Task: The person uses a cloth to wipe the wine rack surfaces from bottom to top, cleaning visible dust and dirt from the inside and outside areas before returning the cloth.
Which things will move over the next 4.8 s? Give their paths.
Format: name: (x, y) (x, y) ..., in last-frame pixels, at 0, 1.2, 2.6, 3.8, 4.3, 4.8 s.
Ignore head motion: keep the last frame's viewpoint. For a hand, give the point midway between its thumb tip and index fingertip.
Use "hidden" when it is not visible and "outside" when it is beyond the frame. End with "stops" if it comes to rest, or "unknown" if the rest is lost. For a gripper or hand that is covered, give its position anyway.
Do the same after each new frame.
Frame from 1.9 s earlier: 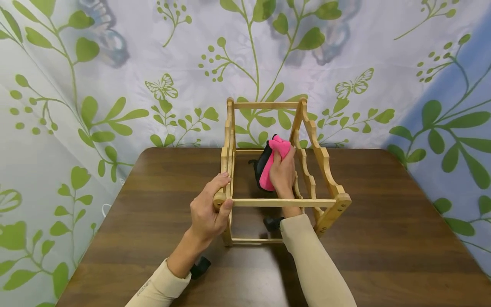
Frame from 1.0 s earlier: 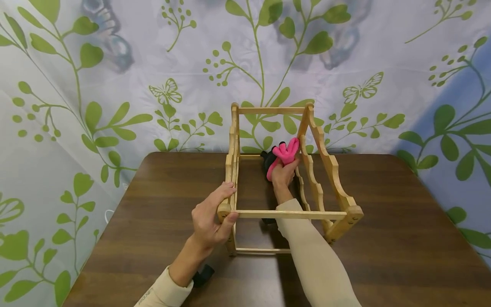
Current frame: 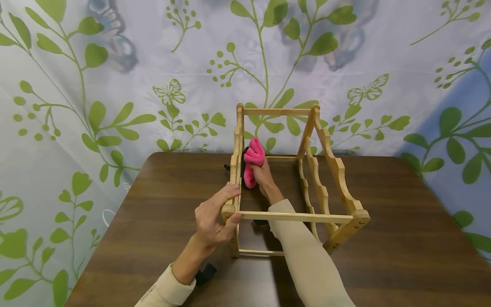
pink cloth with black trim: (252, 160) (283, 156) (282, 123) (245, 133) (245, 149) (244, 171)
right hand: (257, 153) (291, 160) (295, 114) (250, 123) (247, 146) (246, 179)

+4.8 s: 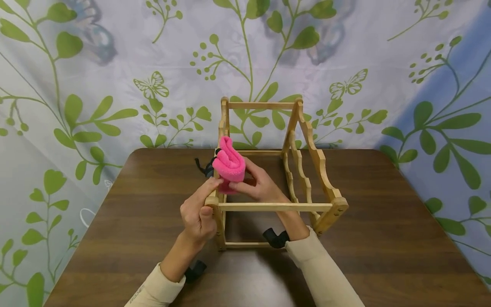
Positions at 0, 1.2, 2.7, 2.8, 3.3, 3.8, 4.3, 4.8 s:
wooden wine rack: (269, 172) (269, 172) (277, 183) (277, 183) (274, 179) (271, 175) (270, 172) (269, 170)
pink cloth with black trim: (228, 164) (245, 146) (232, 154) (233, 157) (233, 184) (234, 215) (234, 196) (243, 160)
left hand: (216, 198) (224, 197) (229, 210) (229, 210) (227, 206) (226, 198) (224, 195) (223, 194)
right hand: (231, 172) (253, 138) (233, 147) (234, 149) (233, 169) (230, 200) (232, 181) (251, 149)

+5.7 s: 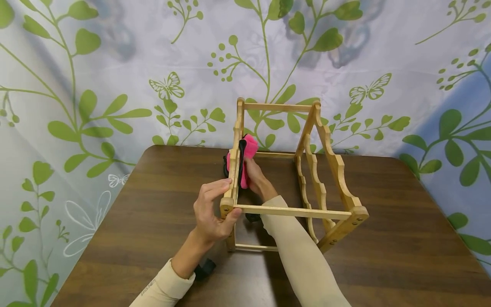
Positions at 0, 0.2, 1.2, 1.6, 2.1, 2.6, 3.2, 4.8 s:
pink cloth with black trim: (243, 159) (243, 164) (243, 194) (241, 202) (242, 216) (241, 225) (254, 244) (417, 252)
right hand: (241, 157) (242, 163) (242, 191) (240, 199) (239, 206) (239, 223) (259, 239) (438, 256)

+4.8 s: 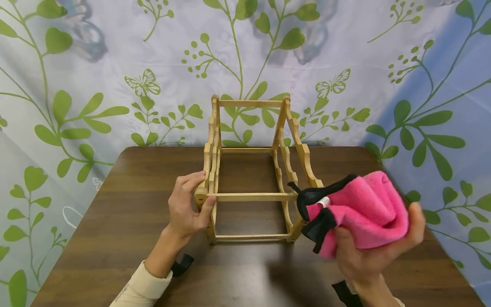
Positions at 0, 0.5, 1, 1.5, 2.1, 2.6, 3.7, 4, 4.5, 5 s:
wooden wine rack: (254, 168) (253, 167) (249, 166) (246, 166) (245, 165) (240, 161) (238, 168) stops
pink cloth with black trim: (357, 212) (327, 198) (318, 205) (303, 222) (286, 242) (278, 241) (338, 207) (321, 192) (295, 204) (289, 188)
left hand: (211, 187) (260, 202) (267, 195) (256, 196) (252, 197) (246, 191) (236, 193) (243, 194) (279, 201) (275, 204)
right hand: (371, 213) (330, 192) (312, 204) (298, 217) (286, 237) (275, 238) (329, 201) (319, 201) (292, 210) (286, 192)

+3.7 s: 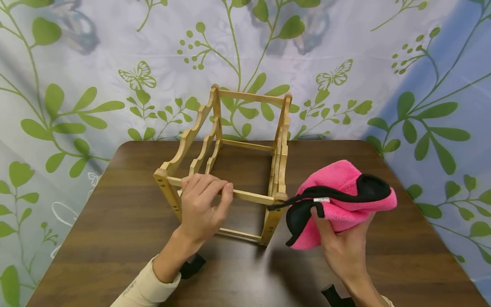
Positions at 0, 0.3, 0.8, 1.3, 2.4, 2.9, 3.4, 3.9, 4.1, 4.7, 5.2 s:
pink cloth with black trim: (338, 202) (320, 187) (293, 200) (287, 183) (297, 155) (303, 152) (310, 152) (273, 186) (258, 208) (246, 211) (253, 206)
left hand: (233, 188) (239, 189) (276, 197) (272, 199) (245, 210) (232, 209) (220, 205) (215, 201) (214, 200) (219, 198) (213, 196)
right hand: (328, 196) (318, 196) (290, 205) (284, 188) (306, 140) (317, 134) (325, 135) (275, 187) (253, 219) (227, 225) (237, 211)

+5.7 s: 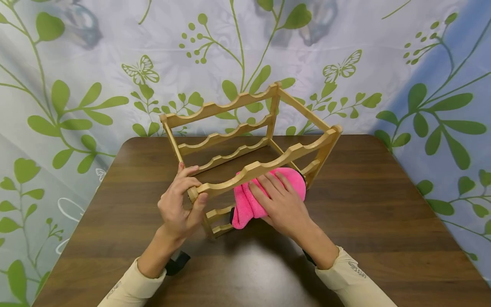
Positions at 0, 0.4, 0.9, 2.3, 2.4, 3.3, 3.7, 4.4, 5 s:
pink cloth with black trim: (268, 195) (272, 197) (279, 197) (297, 196) (294, 198) (222, 219) (213, 237) (220, 220) (238, 219)
left hand: (203, 190) (197, 185) (192, 184) (172, 167) stops
right hand: (256, 198) (260, 194) (269, 197) (281, 195) (280, 197) (202, 232) (197, 252) (197, 229) (223, 221)

